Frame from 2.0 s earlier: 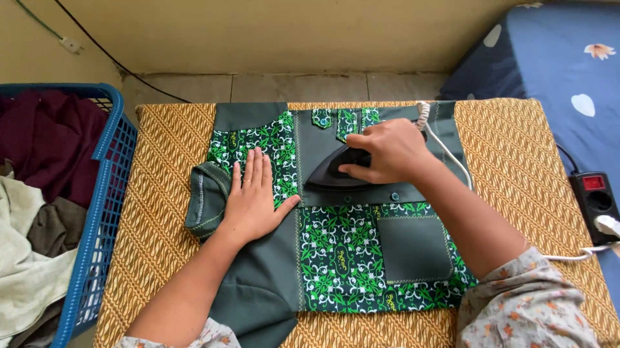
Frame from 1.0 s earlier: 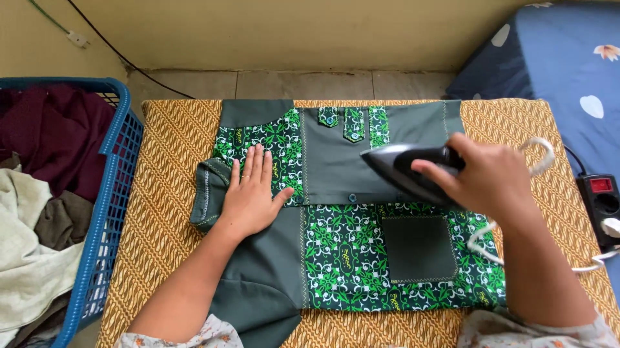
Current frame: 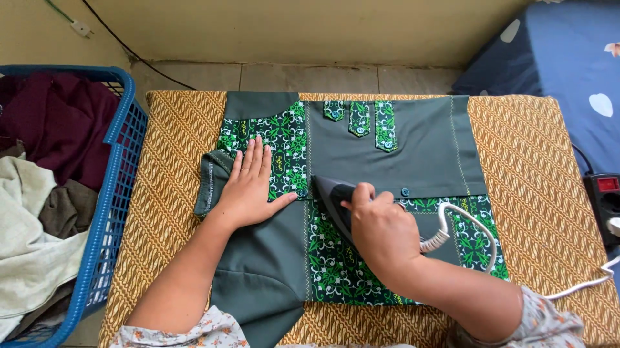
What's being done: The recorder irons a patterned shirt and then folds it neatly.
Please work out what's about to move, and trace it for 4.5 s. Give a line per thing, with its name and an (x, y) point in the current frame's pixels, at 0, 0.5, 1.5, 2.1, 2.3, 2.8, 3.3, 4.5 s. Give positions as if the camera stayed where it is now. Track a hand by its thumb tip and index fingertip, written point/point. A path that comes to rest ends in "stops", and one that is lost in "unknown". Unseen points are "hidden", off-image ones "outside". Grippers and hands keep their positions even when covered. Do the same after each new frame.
black electric iron with white cord: (349, 211) (348, 203) (351, 144) (292, 140) (286, 138) (266, 133) (263, 139) (283, 154)
left hand: (294, 197)/(264, 145) (292, 198)/(264, 145) (272, 185)/(226, 136) (225, 158)/(214, 153) (219, 158)/(209, 154) (220, 161)/(206, 160) (218, 162)/(206, 166) (218, 163)/(206, 165)
right hand: (346, 201)/(374, 200) (345, 189)/(372, 187) (346, 126)/(366, 111) (273, 125)/(298, 113) (270, 124)/(294, 110) (245, 119)/(271, 107) (244, 131)/(269, 119) (265, 149)/(291, 131)

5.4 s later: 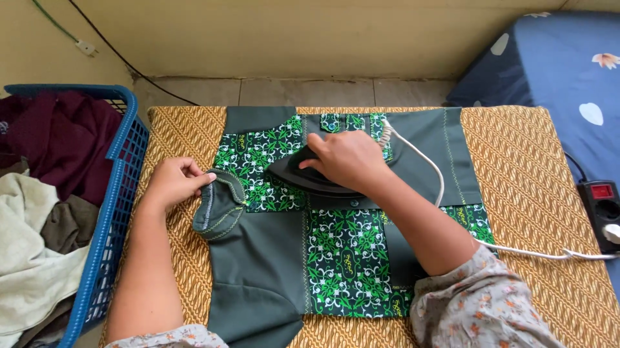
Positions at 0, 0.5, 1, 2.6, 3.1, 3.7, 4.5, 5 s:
black electric iron with white cord: (318, 174) (300, 169) (322, 176) (464, 169) (503, 168) (547, 166) (559, 172) (559, 172)
left hand: (213, 177)/(202, 181) (212, 177)/(201, 181) (215, 177)/(203, 177) (264, 194)/(267, 167) (254, 185)/(253, 164) (220, 129)/(216, 125) (231, 98)/(222, 93) (231, 103)/(225, 98)
right hand: (300, 166)/(324, 150) (279, 165)/(304, 149) (307, 169)/(331, 154) (454, 145)/(481, 148) (496, 136)/(525, 145) (536, 122)/(570, 121) (457, 105)/(460, 105) (457, 110)/(461, 107)

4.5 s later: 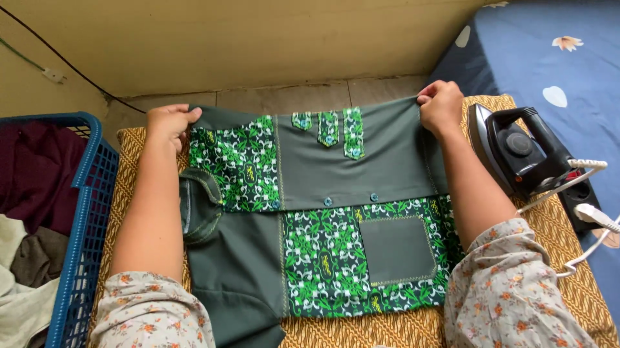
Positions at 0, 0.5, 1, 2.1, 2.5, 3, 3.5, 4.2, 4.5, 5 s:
dark green patterned shirt: (315, 213) (315, 207) (319, 217) (321, 223) (321, 225) (324, 223) (319, 225) stops
left hand: (199, 110)/(190, 107) (199, 116)/(193, 111) (195, 188)/(194, 184) (195, 129)/(199, 122) (165, 258)/(182, 242) (206, 163)/(202, 150) (200, 162)/(192, 160) (302, 196)/(297, 156) (282, 199)/(292, 166) (279, 199)/(287, 173)
right hand: (421, 98)/(423, 98) (421, 103)/(423, 99) (456, 159)/(445, 154) (443, 177)/(439, 176) (444, 178)/(439, 174) (438, 146)/(430, 137) (432, 145)/(434, 137) (371, 180)/(387, 143) (431, 189)/(421, 167) (440, 186)/(436, 174)

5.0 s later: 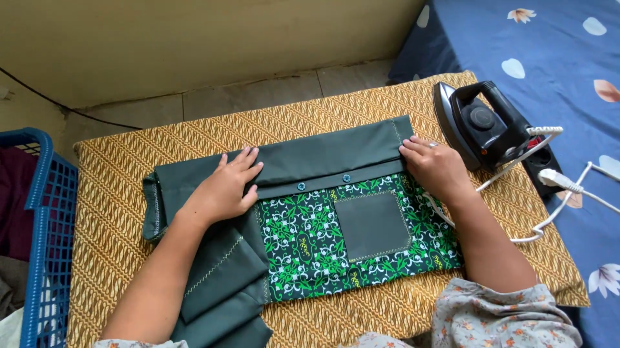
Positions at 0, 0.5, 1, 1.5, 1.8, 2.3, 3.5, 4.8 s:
left hand: (254, 192)/(259, 165) (260, 198)/(260, 165) (317, 176)/(308, 139) (281, 175)/(270, 140) (227, 173)/(212, 140) (177, 170)/(178, 150) (183, 165)/(172, 165) (263, 201)/(254, 163)
right hand: (409, 161)/(404, 150) (412, 165)/(408, 160) (315, 163)/(319, 121) (354, 152)/(370, 115) (356, 152)/(370, 116) (234, 246)/(214, 221) (342, 154)/(359, 159) (298, 194)/(299, 152)

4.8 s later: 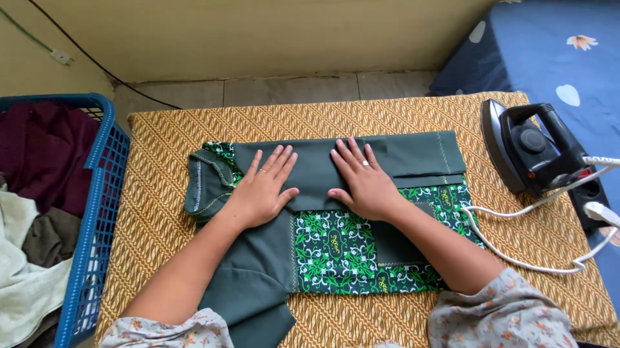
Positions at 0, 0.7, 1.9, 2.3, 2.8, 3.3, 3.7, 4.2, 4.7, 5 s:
dark green patterned shirt: (327, 211) (327, 211) (328, 198) (329, 188) (330, 180) (323, 176) (337, 175) (328, 174) stops
left hand: (297, 193)/(293, 154) (283, 209)/(272, 166) (249, 272)/(267, 248) (219, 203)/(217, 196) (201, 155)/(205, 150) (179, 141)/(191, 148) (207, 159)/(210, 162) (225, 194)/(206, 191) (314, 210)/(316, 172) (316, 225)/(314, 184)
right hand: (331, 190)/(338, 149) (414, 188)/(428, 151) (456, 238)/(415, 218) (469, 184)/(462, 177) (464, 162)/(466, 164) (462, 159)/(468, 160) (465, 160)/(471, 162) (460, 164)/(473, 157) (411, 177)/(422, 150) (390, 204)/(394, 163)

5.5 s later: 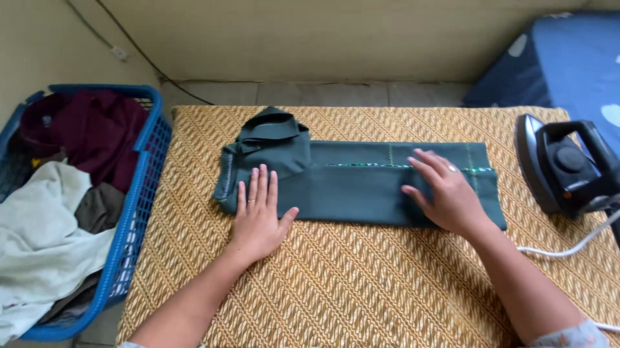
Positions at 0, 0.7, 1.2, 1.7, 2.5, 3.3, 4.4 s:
dark green patterned shirt: (356, 182) (357, 181) (344, 179) (355, 181) (356, 184) (352, 187) (358, 191)
left hand: (296, 209)/(271, 171) (294, 211)/(268, 173) (295, 212)/(272, 176) (297, 240)/(280, 211) (353, 209)/(347, 168) (350, 213)/(331, 169) (422, 214)/(392, 166)
right hand: (404, 190)/(407, 159) (288, 121)/(294, 112) (362, 91)/(361, 90) (418, 212)/(411, 211) (374, 212)/(381, 170) (461, 180)/(485, 160) (475, 176)/(500, 142)

